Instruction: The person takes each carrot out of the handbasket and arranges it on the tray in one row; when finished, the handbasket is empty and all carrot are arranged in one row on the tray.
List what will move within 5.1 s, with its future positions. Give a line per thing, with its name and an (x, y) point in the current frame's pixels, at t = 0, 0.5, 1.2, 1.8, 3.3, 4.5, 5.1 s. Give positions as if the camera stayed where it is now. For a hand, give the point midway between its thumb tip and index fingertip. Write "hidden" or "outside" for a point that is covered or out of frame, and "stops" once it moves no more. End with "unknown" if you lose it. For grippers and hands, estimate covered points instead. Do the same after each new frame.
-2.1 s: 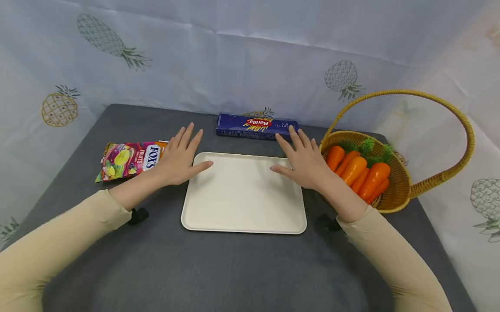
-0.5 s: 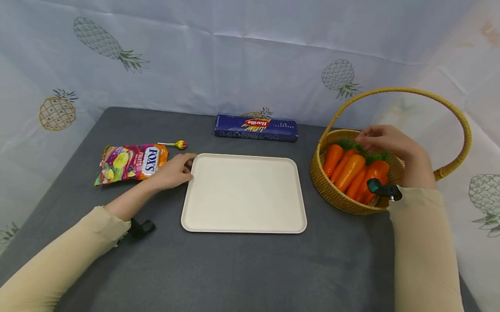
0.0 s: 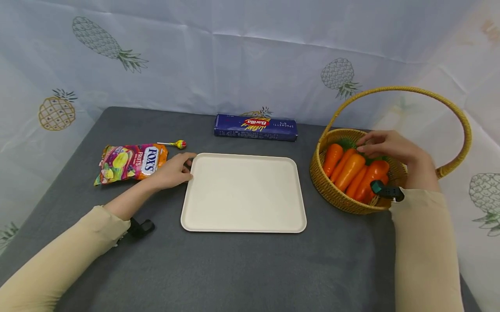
orange toy carrot: (349, 172) (349, 172) (349, 172) (349, 172) (330, 152) (246, 173) (223, 182)
right hand: (362, 147) (358, 155) (351, 155) (351, 157) (341, 131) (247, 153) (221, 161)

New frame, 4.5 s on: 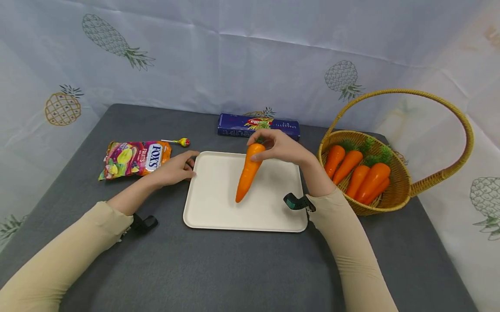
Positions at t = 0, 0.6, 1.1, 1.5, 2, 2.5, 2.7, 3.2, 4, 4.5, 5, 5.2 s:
orange toy carrot: (249, 172) (226, 180) (213, 182) (208, 181) (203, 179) stops
right hand: (250, 152) (225, 159) (212, 160) (205, 160) (201, 158) (201, 158) (201, 158) (198, 158) (202, 155) (207, 151) (220, 132) (229, 122)

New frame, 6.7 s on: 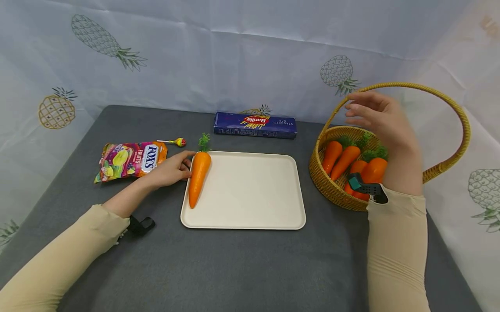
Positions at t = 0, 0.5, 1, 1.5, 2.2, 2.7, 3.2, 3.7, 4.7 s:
orange toy carrot: (373, 172) (373, 172) (373, 172) (373, 172) (366, 178) (365, 178) (364, 178) (364, 160) (321, 149)
right hand: (355, 102) (381, 116) (385, 129) (383, 142) (375, 153) (367, 160) (369, 160) (382, 140) (337, 126)

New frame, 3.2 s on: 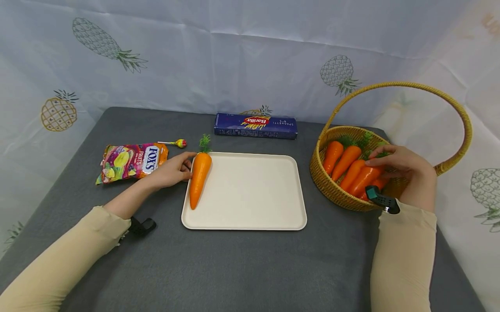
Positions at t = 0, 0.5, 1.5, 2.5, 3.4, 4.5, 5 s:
orange toy carrot: (365, 179) (365, 160) (321, 149) (271, 161) (238, 174) (218, 181) (217, 182)
right hand: (370, 160) (382, 139) (337, 126) (279, 137) (240, 152) (216, 160) (212, 159)

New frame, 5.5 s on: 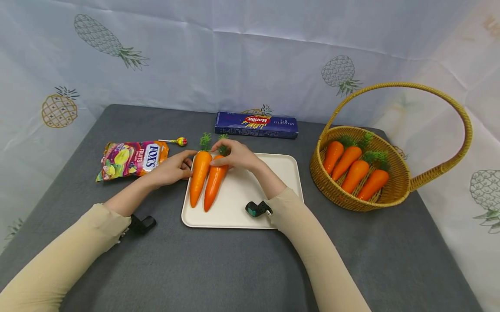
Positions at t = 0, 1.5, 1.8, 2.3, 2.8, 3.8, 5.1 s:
right hand: (210, 158) (213, 154) (217, 150) (234, 132) (268, 106) (341, 103) (345, 128)

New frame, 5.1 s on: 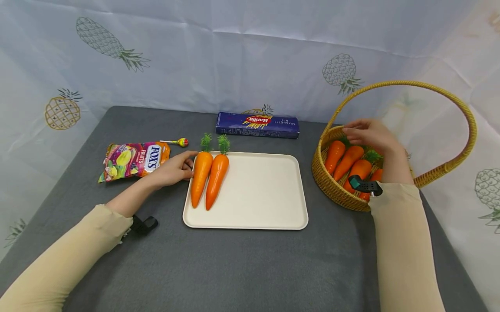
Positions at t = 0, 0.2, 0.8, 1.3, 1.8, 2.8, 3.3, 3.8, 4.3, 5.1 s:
orange toy carrot: (334, 156) (334, 156) (334, 156) (334, 156) (334, 160) (333, 159) (342, 152) (346, 149) (331, 157) (293, 168)
right hand: (346, 128) (345, 130) (341, 136) (337, 142) (334, 144) (335, 144) (348, 133) (352, 126) (334, 134) (297, 142)

